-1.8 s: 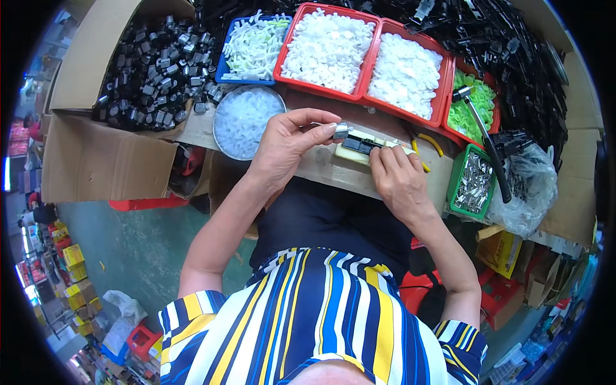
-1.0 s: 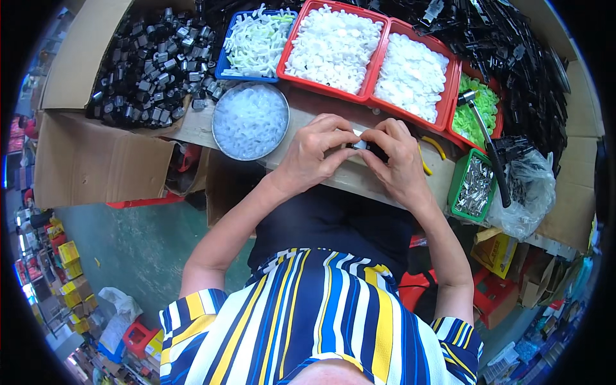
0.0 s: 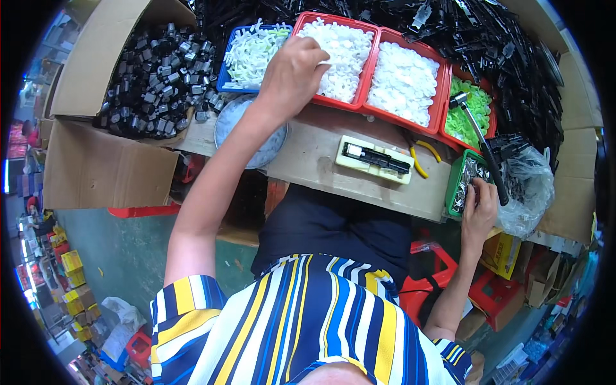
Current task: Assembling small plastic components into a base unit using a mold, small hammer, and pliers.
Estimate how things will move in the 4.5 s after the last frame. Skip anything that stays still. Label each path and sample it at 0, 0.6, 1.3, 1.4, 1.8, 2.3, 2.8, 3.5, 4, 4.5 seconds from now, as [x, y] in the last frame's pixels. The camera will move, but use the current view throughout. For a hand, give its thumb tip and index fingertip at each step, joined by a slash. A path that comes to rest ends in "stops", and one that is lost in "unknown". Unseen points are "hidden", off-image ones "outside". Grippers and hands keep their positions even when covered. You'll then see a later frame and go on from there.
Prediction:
small white plastic gear: hidden hidden [382, 155] [382, 156] [383, 160] [387, 161] [374, 157] [358, 154] [361, 155] [363, 157]
left hand: [326, 65]/[327, 58] [338, 53]/[336, 49] [371, 146]/[375, 145] [371, 147]/[375, 146] [372, 153]/[376, 151] [380, 160]/[383, 151] [369, 167]/[370, 148] [359, 173]/[364, 159] [367, 163]/[364, 154] [388, 98]/[386, 95]
right hand: [474, 188]/[477, 183] [476, 184]/[479, 185] [403, 148]/[402, 145] [401, 149]/[399, 145] [397, 153]/[395, 151] [390, 168]/[397, 163] [382, 159]/[385, 154] [374, 156]/[377, 151] [469, 177]/[472, 176] [475, 187]/[478, 184]

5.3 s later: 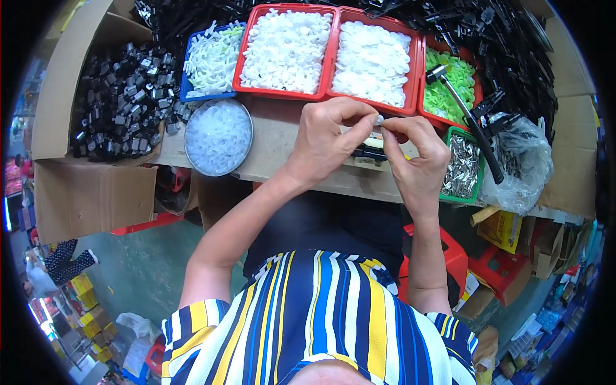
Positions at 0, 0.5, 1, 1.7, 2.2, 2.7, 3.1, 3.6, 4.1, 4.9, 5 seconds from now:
small white plastic gear: [379, 120] [375, 127] [362, 142] [339, 146] [342, 147] [348, 147] [340, 146] [338, 146] [340, 146] hidden hidden
thin metal pin: [382, 123] [380, 126] [364, 142] hidden hidden hidden hidden hidden hidden hidden hidden
left hand: [374, 121]/[372, 115] [366, 133]/[371, 124] [351, 145]/[355, 137] [321, 148]/[322, 140] [328, 150]/[330, 144] [345, 122]/[346, 115] [324, 142]/[324, 135] [320, 147]/[322, 139] [328, 150]/[328, 144] [415, 117]/[418, 111] [425, 106]/[426, 103]
right hand: [388, 135]/[389, 125] [377, 136]/[380, 125] [367, 146]/[368, 140] [355, 152]/[357, 147] [370, 154]/[373, 145] [450, 169]/[451, 165] [356, 157]/[359, 149] [356, 152]/[357, 148] [351, 153]/[349, 144] [463, 166]/[465, 163] [464, 166]/[466, 162]

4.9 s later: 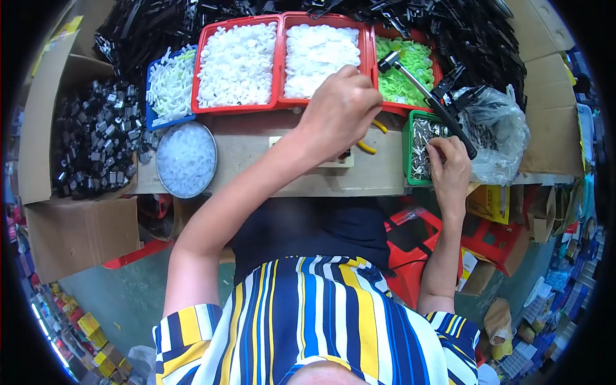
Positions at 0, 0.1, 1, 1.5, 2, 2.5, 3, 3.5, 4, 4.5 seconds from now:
small green plastic gear: hidden hidden [380, 122] [356, 124] [353, 128] [353, 136] [334, 142] [319, 145] [313, 150] hidden
thin metal pin: hidden hidden [388, 125] [360, 128] [354, 134] [354, 142] [337, 146] hidden hidden hidden
left hand: [372, 109]/[374, 102] [382, 96]/[383, 92] [374, 123]/[372, 119] [348, 133]/[346, 125] [344, 138]/[345, 131] [346, 150]/[343, 129] [336, 156]/[333, 134] [310, 164]/[306, 139] [311, 173]/[314, 157] [306, 170]/[311, 156]
right hand: [433, 148]/[435, 144] [434, 148]/[435, 144] [394, 134]/[396, 125] [368, 140]/[370, 129] [365, 138]/[368, 129] [356, 143]/[358, 135] [342, 148]/[342, 136] [331, 150]/[332, 144] [326, 153]/[324, 148] [330, 161]/[325, 152]

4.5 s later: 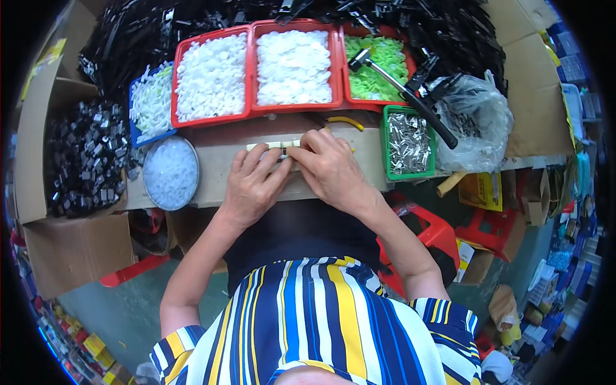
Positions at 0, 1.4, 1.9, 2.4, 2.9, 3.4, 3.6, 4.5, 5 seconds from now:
white L-shaped plastic lever: hidden hidden [168, 73] [150, 69] [283, 115] [309, 145] [310, 146] [312, 153] hidden
gray plastic slider: hidden hidden hidden hidden hidden hidden hidden [357, 123] [282, 163]
left hand: [285, 175]/[287, 161] [164, 96]/[158, 95] [164, 78]/[156, 78] [144, 73]/[143, 71] [253, 124]/[250, 116] [303, 162]/[301, 147] [302, 163]/[299, 150] [186, 164]/[178, 163] [196, 171]/[194, 165]
right hand: [306, 164]/[300, 156] [476, 123]/[477, 116] [473, 121]/[474, 114] [481, 120]/[482, 112] [307, 124]/[302, 114] [307, 149]/[310, 143] [305, 150]/[308, 146] [356, 129]/[356, 94] [282, 171]/[282, 156]

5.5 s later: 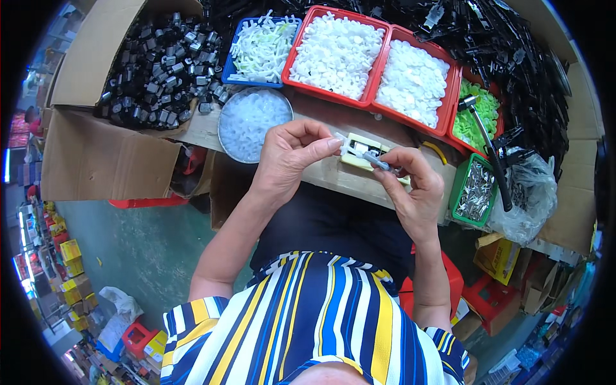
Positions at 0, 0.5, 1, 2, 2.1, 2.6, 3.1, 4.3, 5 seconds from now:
translucent cross-shaped plastic piece: [348, 148] [361, 151] [363, 152] [375, 159] [376, 159] hidden hidden hidden hidden
gray plastic slider: [379, 162] [388, 167] [384, 164] [393, 168] [393, 167] [402, 169] stops
left hand: [334, 143]/[333, 137] [344, 142]/[346, 139] [345, 140]/[349, 145] [369, 163]/[374, 153] [370, 163]/[374, 152] [375, 165]/[379, 147] [380, 163]/[384, 149] [383, 160]/[386, 154] [383, 162]/[384, 155]
right hand: [379, 170]/[384, 162] [387, 175]/[394, 166] [390, 174]/[393, 167] [397, 181]/[404, 171] [395, 185]/[403, 173] [412, 180]/[420, 164] [408, 182]/[414, 169] [410, 175]/[413, 166] [415, 176]/[414, 167]

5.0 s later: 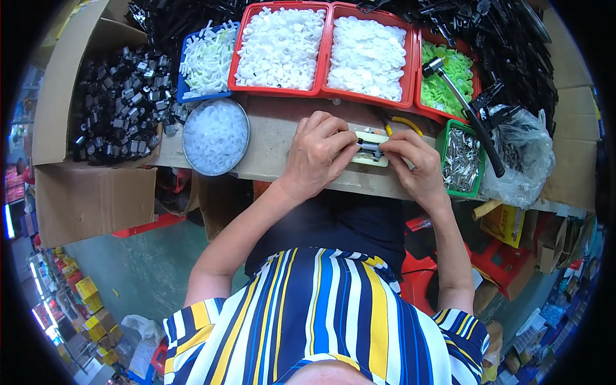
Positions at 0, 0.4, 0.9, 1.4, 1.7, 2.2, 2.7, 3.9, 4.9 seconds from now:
black plastic cover plate: hidden hidden [490, 97] [390, 150] [364, 145] [328, 146] [353, 151] [337, 158] [337, 158]
small black-handled hammer: [471, 116] [471, 116] [471, 116] [471, 116] [471, 116] [471, 116] [471, 116] [407, 168] [376, 158]
left hand: [352, 148]/[351, 141] [348, 148]/[347, 142] [344, 147]/[344, 133] [358, 129]/[362, 115] [330, 121]/[333, 109] [302, 117]/[305, 107] [339, 153]/[341, 136] [342, 157]/[351, 140] [350, 174]/[355, 158]
right hand: [390, 156]/[387, 147] [425, 146]/[420, 132] [498, 103]/[496, 90] [386, 149]/[390, 124] [372, 154]/[376, 129] [352, 156]/[354, 135] [407, 126]/[416, 101] [414, 175]/[412, 145] [387, 162]/[371, 127]

